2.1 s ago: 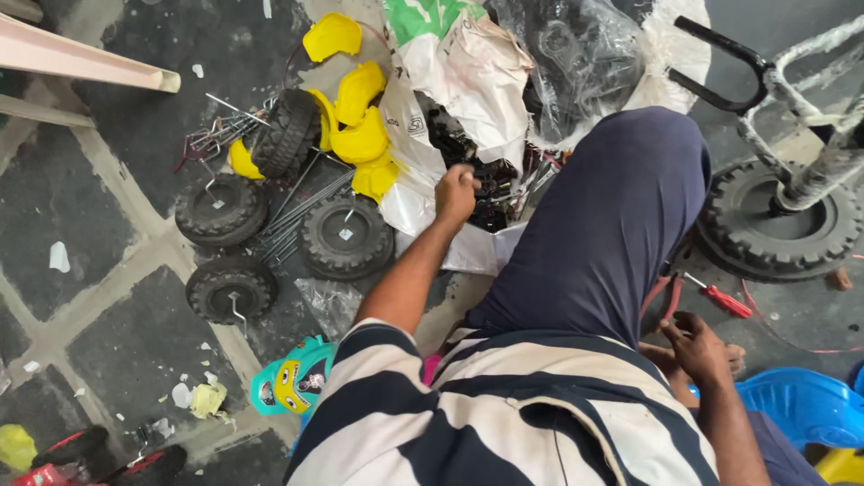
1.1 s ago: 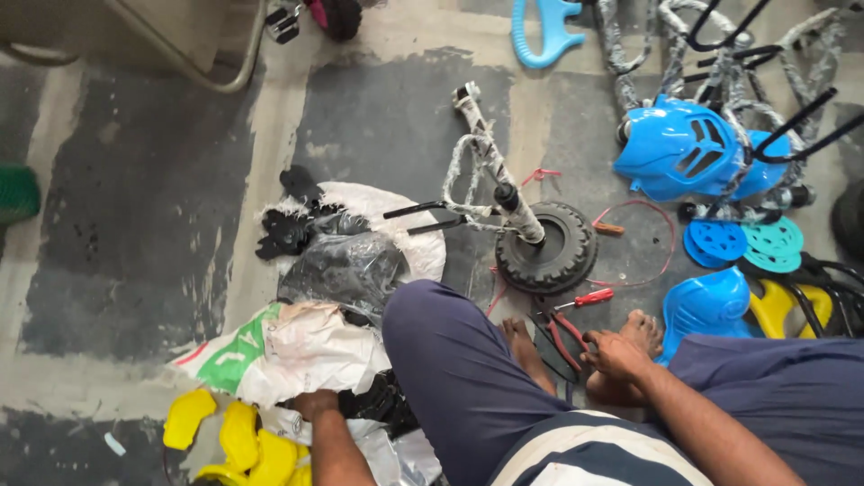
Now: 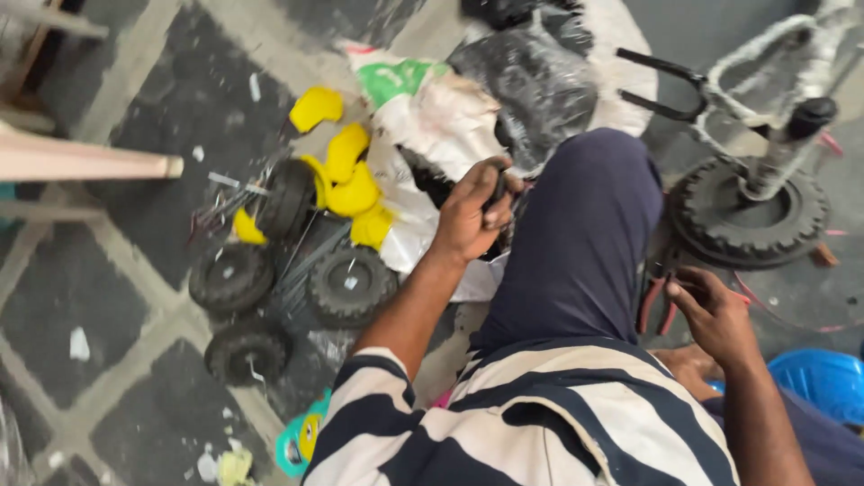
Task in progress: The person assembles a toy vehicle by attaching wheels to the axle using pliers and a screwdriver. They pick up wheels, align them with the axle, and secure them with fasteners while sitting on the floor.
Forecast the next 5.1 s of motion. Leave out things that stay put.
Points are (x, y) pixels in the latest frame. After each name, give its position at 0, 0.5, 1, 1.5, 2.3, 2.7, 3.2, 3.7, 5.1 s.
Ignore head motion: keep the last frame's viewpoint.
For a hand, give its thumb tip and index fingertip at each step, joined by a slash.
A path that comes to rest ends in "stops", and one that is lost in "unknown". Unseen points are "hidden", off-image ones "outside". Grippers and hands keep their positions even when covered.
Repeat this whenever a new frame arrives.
plastic-wrapped tricycle frame: (776, 88) (776, 88) (776, 88) (776, 88) (776, 88) (776, 88) (776, 88) (713, 111) (761, 157)
white and green sack: (429, 115) (429, 115) (453, 92) (480, 152) stops
left hand: (484, 171)/(501, 163) (451, 174)/(454, 174) (492, 132)/(497, 122) (494, 191)/(483, 188) (501, 194)/(493, 196) (619, 213)/(628, 200) (732, 295)/(728, 304) (756, 123)/(754, 126) (780, 290)/(800, 282)
right hand: (670, 288)/(679, 270) (669, 293)/(683, 279) (675, 299)/(691, 285) (662, 297)/(678, 280) (672, 272)/(696, 247) (745, 309)/(775, 277) (762, 337)/(794, 327) (815, 318)/(830, 301) (846, 309)/outside

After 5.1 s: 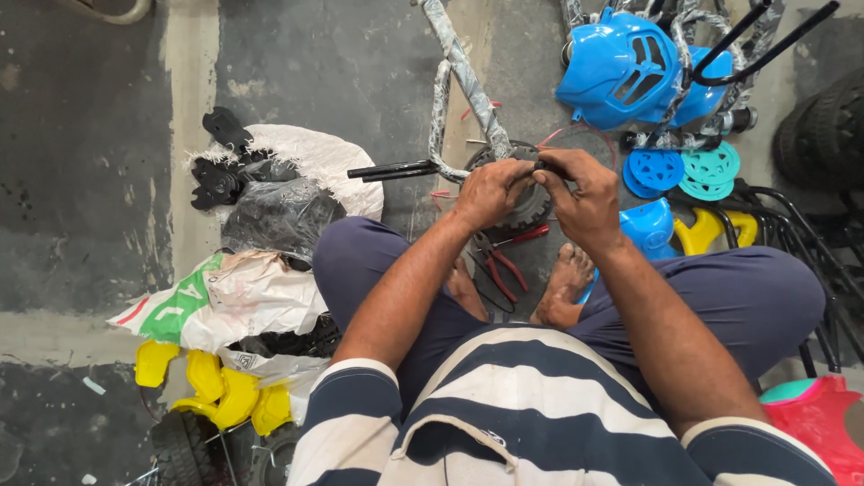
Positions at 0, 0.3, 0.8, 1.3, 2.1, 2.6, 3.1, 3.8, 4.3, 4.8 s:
plastic-wrapped tricycle frame: (462, 105) (462, 105) (458, 106) (466, 99) (460, 97) (453, 101) (450, 108) (451, 111) (453, 122) (477, 119)
small black bushing: hidden hidden hidden hidden hidden hidden (468, 188) (459, 215) (336, 244) (252, 263)
left hand: (530, 180)/(535, 165) (530, 180)/(535, 163) (520, 179)/(509, 147) (529, 154)/(535, 149) (523, 177)/(522, 158) (509, 190)/(503, 147) (447, 184)/(478, 149) (461, 235)/(457, 149) (316, 320)/(321, 329) (262, 248)/(259, 250)
right hand: (537, 174)/(542, 154) (542, 170)/(543, 153) (529, 171)/(530, 161) (531, 173)/(530, 168) (531, 178)/(535, 156) (520, 166)/(519, 157) (520, 170)/(517, 161) (521, 168)/(520, 160) (519, 170)/(517, 161) (530, 175)/(531, 164)

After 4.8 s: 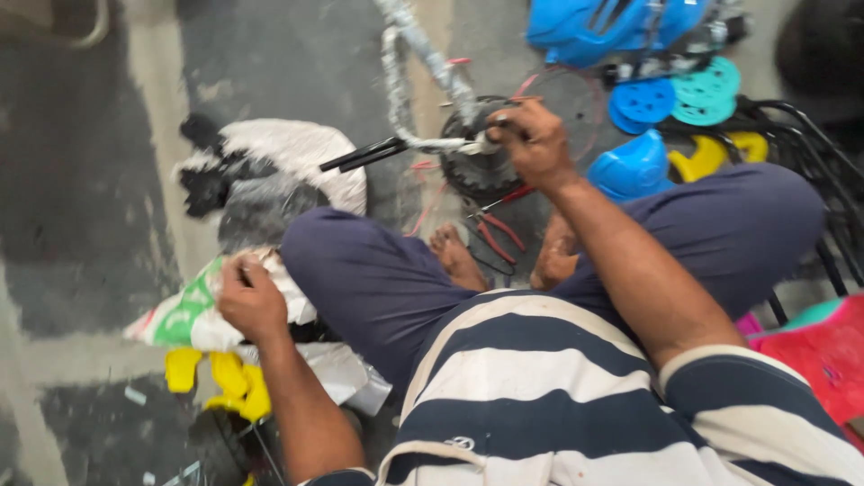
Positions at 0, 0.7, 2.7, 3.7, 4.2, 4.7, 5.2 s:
plastic-wrapped tricycle frame: (425, 84) (395, 74) (398, 79) (396, 88) (382, 82) (386, 83) (379, 112)
black toy wheel: hidden hidden hidden (588, 162) (595, 186) (616, 196) (578, 196)
left hand: (251, 259)/(251, 261) (471, 135)/(469, 127) (465, 148)/(451, 110) (493, 144)/(487, 110) (461, 130)/(429, 87) (436, 106)/(391, 76) (490, 192)/(531, 176)
right hand: (495, 130)/(494, 118) (541, 112)/(545, 103) unknown

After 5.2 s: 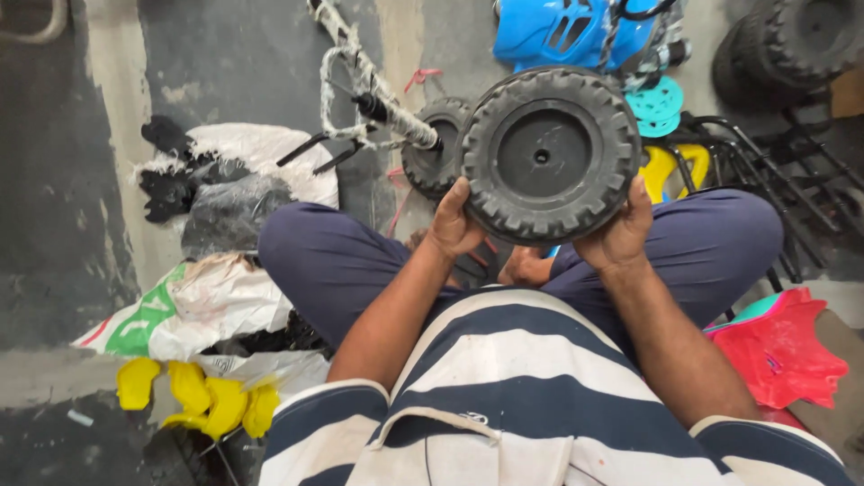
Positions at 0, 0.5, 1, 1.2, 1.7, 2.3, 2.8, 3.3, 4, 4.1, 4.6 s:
black toy wheel: (551, 155) (540, 157) (537, 154) (548, 150) (549, 155) (538, 157) (520, 164) (521, 174) (534, 187) (535, 186) (546, 194)
left hand: (459, 179)/(496, 167) (458, 173)/(493, 162) (468, 180)/(487, 151) (478, 194)/(485, 150) (492, 221)/(489, 160) (452, 174)/(479, 148) (450, 183)/(483, 167) (462, 193)/(494, 175) (480, 210)/(515, 172) (480, 210)/(515, 172) (490, 216)/(524, 177)
right hand: (643, 177)/(595, 150) (623, 182)/(577, 157) (566, 202)/(580, 173) (559, 212)/(614, 160) (560, 221)/(623, 168) (532, 240)/(588, 176) (579, 216)/(595, 182) (576, 205)/(574, 186) (558, 200)/(562, 188) (557, 198)/(573, 178) (557, 213)/(603, 134)

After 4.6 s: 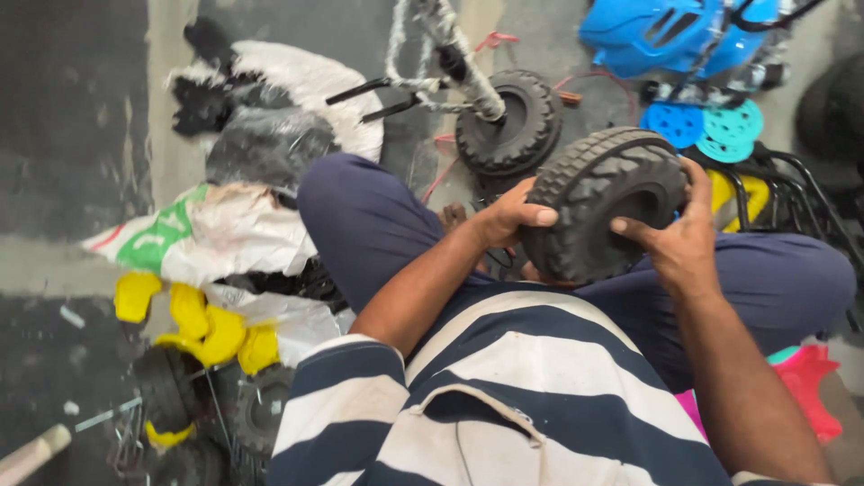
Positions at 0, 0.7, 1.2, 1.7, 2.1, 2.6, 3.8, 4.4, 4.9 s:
black toy wheel: (603, 205) (586, 148) (348, 134) (355, 162) (374, 154) (370, 156) (389, 168) (394, 164) (380, 163)
red-handled pliers: hidden hidden hidden hidden (531, 135) (528, 153) (414, 182) (464, 167) (422, 168)
left hand: (547, 215)/(583, 183) (519, 150)/(574, 110) (288, 189)/(317, 147) (256, 175)/(289, 126) (297, 195)/(329, 147) (337, 209)/(288, 179) (416, 204)/(324, 158) (418, 201)/(329, 155) (413, 197)/(329, 149)
right hand: (610, 227)/(676, 158) (598, 149)/(663, 71) (490, 145)/(501, 132) (480, 168)/(489, 149) (534, 148)/(511, 129) (556, 207)/(527, 129) (458, 188)/(460, 139) (426, 174)/(432, 132) (433, 147)/(439, 94)

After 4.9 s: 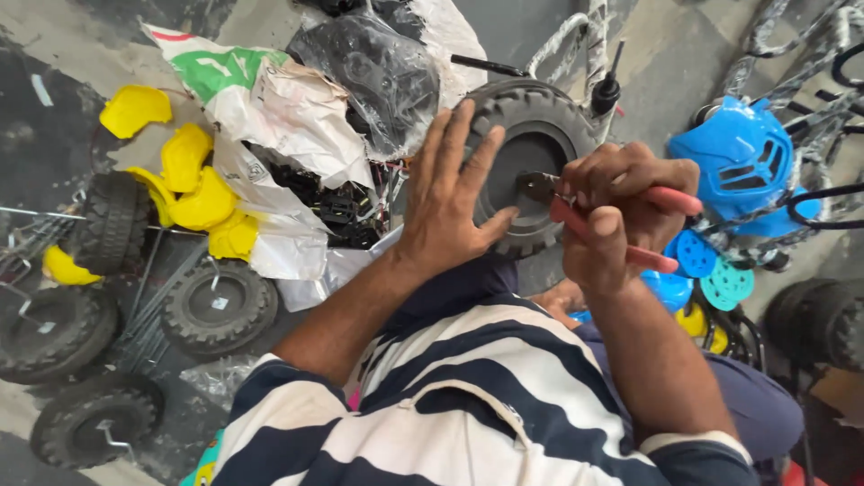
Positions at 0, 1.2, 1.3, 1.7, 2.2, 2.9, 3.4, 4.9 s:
black toy wheel: (520, 169) (562, 154) (563, 152) (569, 169) (569, 176) (548, 185) (542, 186) (555, 171)
left hand: (512, 214)/(498, 126) (417, 166)/(416, 154) (390, 174)/(383, 172) (350, 144)/(346, 144) (345, 164)/(329, 158) (335, 176)/(320, 173) (322, 171)/(313, 168) (484, 148)/(498, 132)
right hand: (632, 210)/(659, 170) (540, 240)/(573, 192) (547, 243)/(575, 197) (546, 252)/(576, 218) (544, 251)/(576, 226) (543, 257)/(548, 215) (541, 257)/(547, 220) (642, 210)/(593, 178)

